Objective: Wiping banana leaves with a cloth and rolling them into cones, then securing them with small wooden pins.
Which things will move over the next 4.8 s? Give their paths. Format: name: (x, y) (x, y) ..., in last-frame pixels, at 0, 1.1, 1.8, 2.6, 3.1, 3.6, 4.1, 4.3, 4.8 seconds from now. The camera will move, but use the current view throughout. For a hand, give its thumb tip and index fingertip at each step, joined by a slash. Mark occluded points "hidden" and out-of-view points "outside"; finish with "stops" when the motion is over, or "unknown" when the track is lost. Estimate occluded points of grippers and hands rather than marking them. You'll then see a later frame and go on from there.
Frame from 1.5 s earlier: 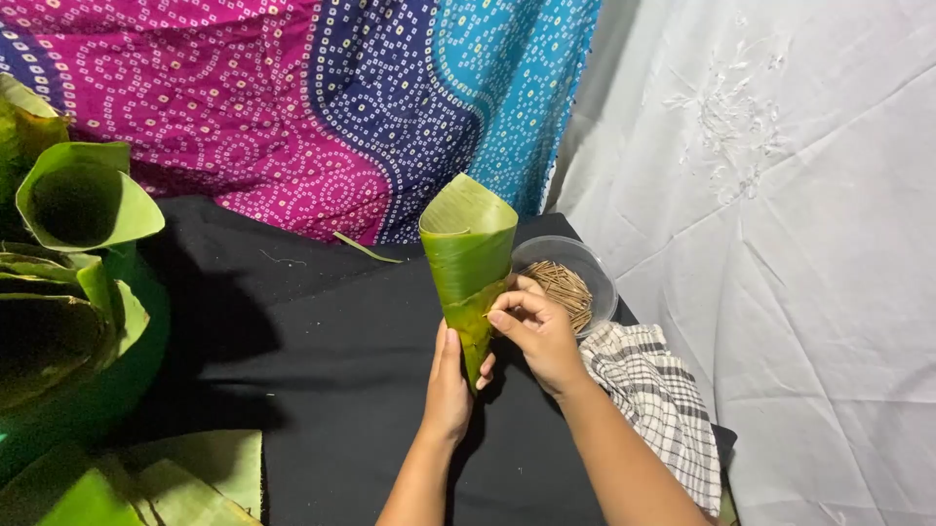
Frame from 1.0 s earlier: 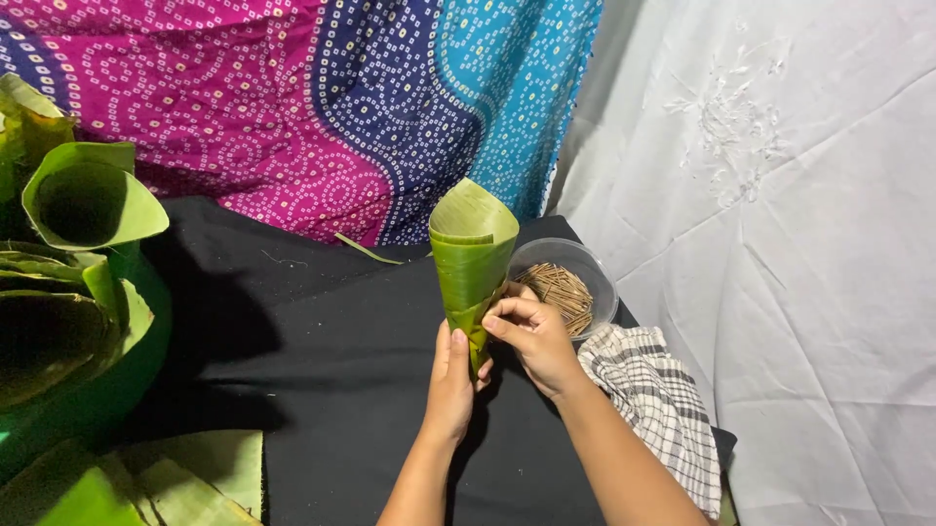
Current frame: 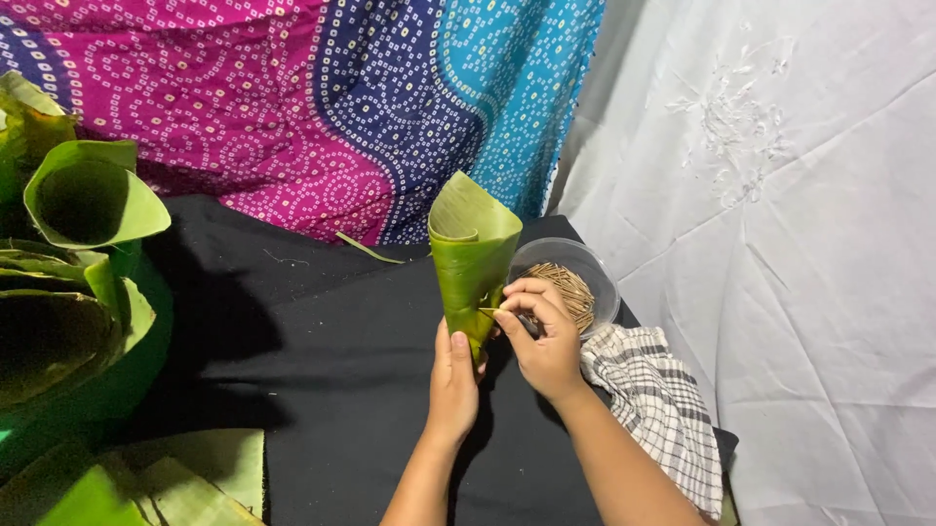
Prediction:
left hand: (457, 334)/(466, 305) (462, 339)/(469, 310) (448, 333)/(461, 309) (446, 331)/(463, 309) (444, 327)/(446, 300) (451, 331)/(458, 306) (449, 328)/(451, 301) (450, 328)/(454, 302) (450, 327)/(459, 306)

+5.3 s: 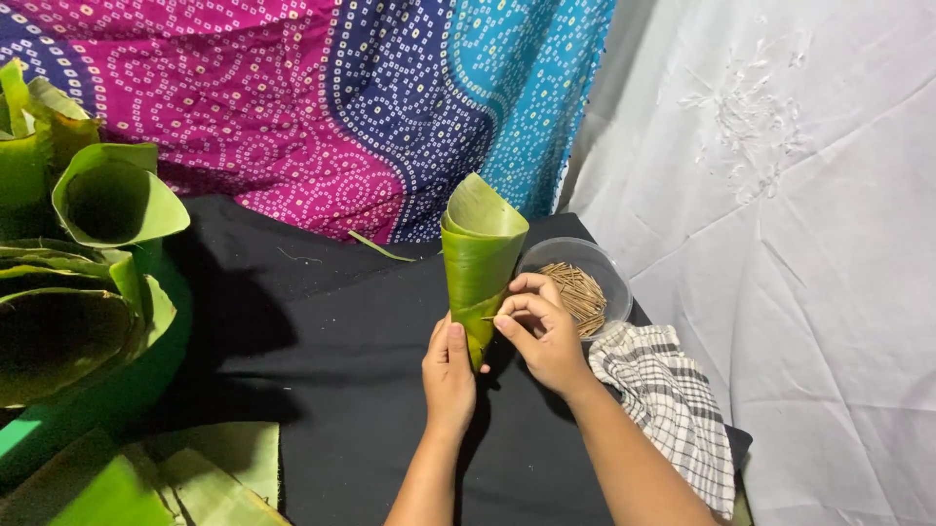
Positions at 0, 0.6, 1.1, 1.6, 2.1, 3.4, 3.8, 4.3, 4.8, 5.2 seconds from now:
rolled banana leaf cone: (480, 263) (470, 264) (474, 263) (473, 270) (467, 258) (445, 265) (441, 272) (438, 272) (439, 269) (468, 271)
small wooden pin: (488, 319) (482, 321) (483, 323) (482, 322) (481, 321) (472, 326) (467, 335) (468, 337) (468, 338) (479, 321)
left hand: (453, 323)/(458, 300) (450, 322)/(456, 299) (451, 323)/(460, 300) (461, 331)/(479, 301) (466, 330)/(452, 295) (441, 327)/(434, 318) (431, 322)/(432, 313) (429, 321)/(430, 312) (430, 322)/(431, 313) (449, 326)/(449, 322)
right hand: (495, 319)/(502, 320) (487, 327)/(493, 330) (489, 320)/(492, 319) (491, 317)/(497, 318) (492, 329)/(494, 328) (483, 333)/(478, 326) (483, 330)/(471, 334) (479, 329)/(470, 334) (479, 332)/(471, 335) (496, 315)/(487, 319)

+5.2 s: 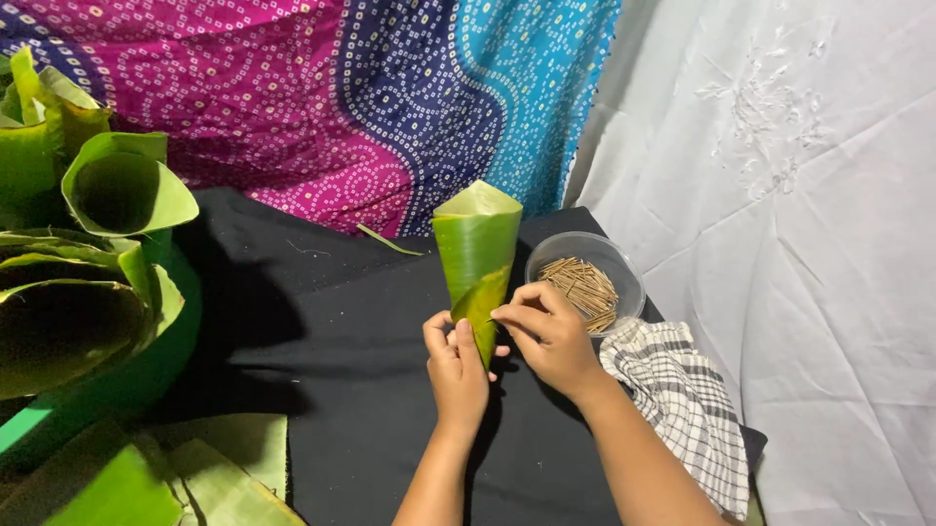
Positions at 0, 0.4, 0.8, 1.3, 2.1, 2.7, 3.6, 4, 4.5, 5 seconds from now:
rolled banana leaf cone: (477, 269) (485, 268) (489, 269) (493, 265) (502, 275) (504, 271) (505, 278) (504, 277) (472, 268) (464, 272)
left hand: (458, 324)/(459, 319) (465, 327)/(445, 298) (467, 328)/(460, 296) (466, 326)/(477, 314) (470, 318)/(494, 321) (478, 326)/(498, 320) (479, 328)/(497, 315) (485, 332)/(505, 328) (480, 329)/(475, 305) (467, 340)/(486, 335)
right hand: (506, 313)/(497, 317) (511, 307)/(497, 314) (509, 308)/(492, 313) (504, 310)/(495, 315) (511, 307)/(501, 313) (507, 313)/(497, 316) (503, 317)/(502, 322) (507, 326)/(507, 320) (523, 306)/(528, 269) (496, 329)/(488, 279)

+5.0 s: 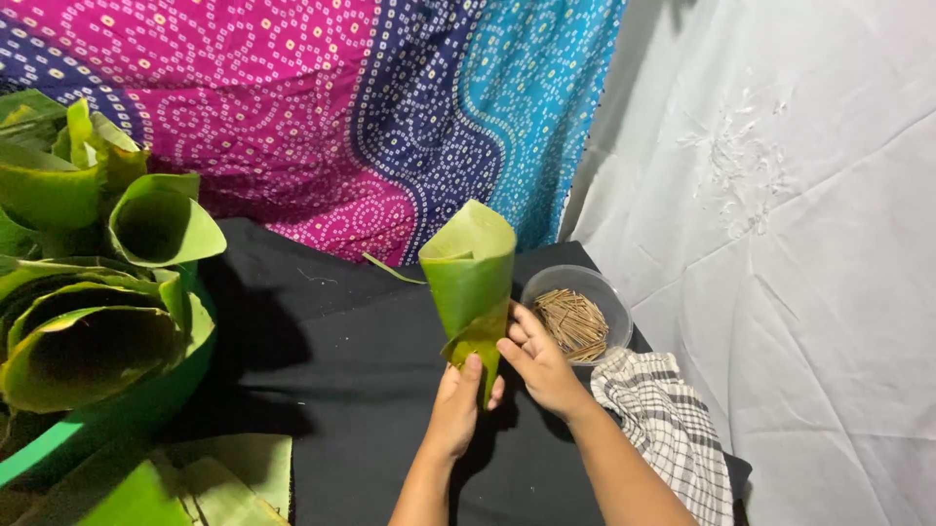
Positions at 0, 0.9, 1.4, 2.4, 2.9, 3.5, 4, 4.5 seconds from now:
rolled banana leaf cone: (471, 292) (515, 314) (471, 382) outside outside outside stops
flat banana leaf sheet: (231, 497) (231, 497) (231, 497) (231, 497) (231, 497) (231, 497) (231, 497) (289, 507)
left hand: (473, 356)/(491, 353) (464, 349)/(502, 362) (404, 386)/(422, 389) outside outside outside outside outside
right hand: (501, 347)/(494, 299) (511, 346)/(542, 282) (497, 442)/(481, 431) outside/(146, 485) (18, 180)/(13, 123) (292, 453)/(272, 431) (300, 471)/(291, 418) (325, 457)/(328, 438)

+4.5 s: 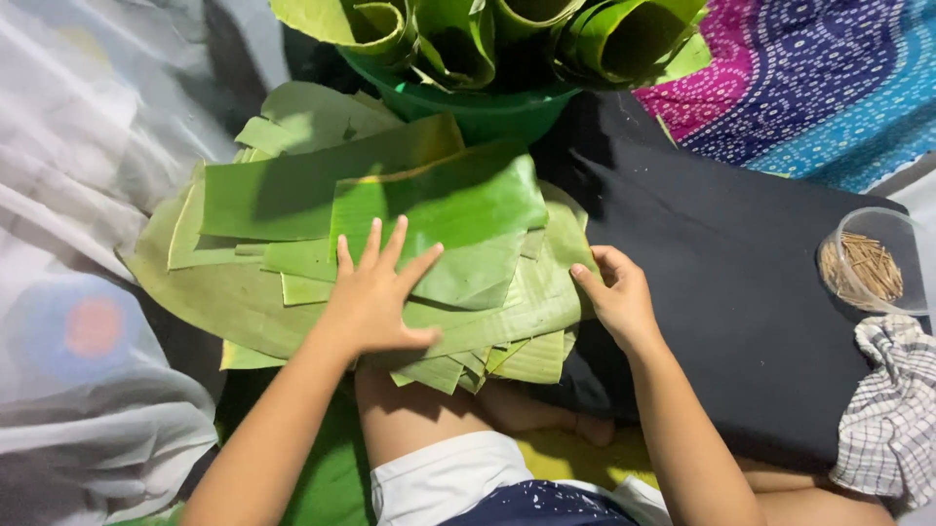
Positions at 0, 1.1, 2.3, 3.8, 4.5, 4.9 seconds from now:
flat banana leaf sheet: (553, 278) (685, 330) (630, 320) (679, 329) (686, 330) (705, 358)
checkered cloth: (889, 409) outside (749, 331) (896, 421) stops
left hand: (434, 339)/(438, 250) (568, 354)/(570, 310) (543, 350)/(555, 305) (577, 374)/(588, 328) (579, 398)/(592, 339) (575, 391)/(591, 351)
right hand: (572, 267)/(576, 256) (846, 377)/(878, 356) (708, 315)/(743, 284) (761, 389)/(826, 392) (764, 391)/(776, 407) (816, 422)/(809, 426)

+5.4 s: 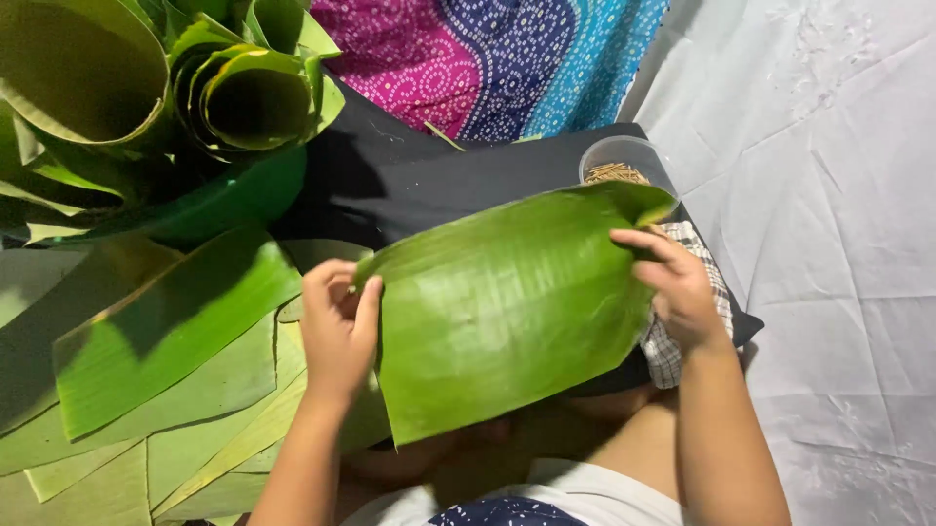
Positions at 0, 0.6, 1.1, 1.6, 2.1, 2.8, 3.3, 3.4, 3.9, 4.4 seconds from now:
flat banana leaf sheet: (507, 310) (496, 281) (495, 283) (495, 283) (495, 283) (495, 283) (495, 283) (495, 283) (495, 283) (512, 277)
checkered cloth: (684, 300) (684, 300) (684, 300) (684, 300) (684, 300) (684, 300) (684, 300) (684, 300) (660, 297) (442, 299)
left hand: (377, 283)/(360, 267) (443, 326)/(444, 308) (444, 328)/(446, 315) (442, 327)/(453, 310) (444, 325)/(449, 304) (442, 335)/(454, 303) (449, 334)/(455, 304) (447, 333)/(451, 305) (411, 327)/(404, 309) (398, 344)/(381, 324)
right hand: (636, 266)/(618, 231) (501, 296)/(493, 288) (473, 300)/(469, 293) (474, 299)/(470, 292) (470, 293)/(472, 291) (525, 244)/(520, 252) (619, 203)/(619, 205) (622, 204)/(621, 203) (673, 262)/(670, 262) (417, 305)/(414, 263)

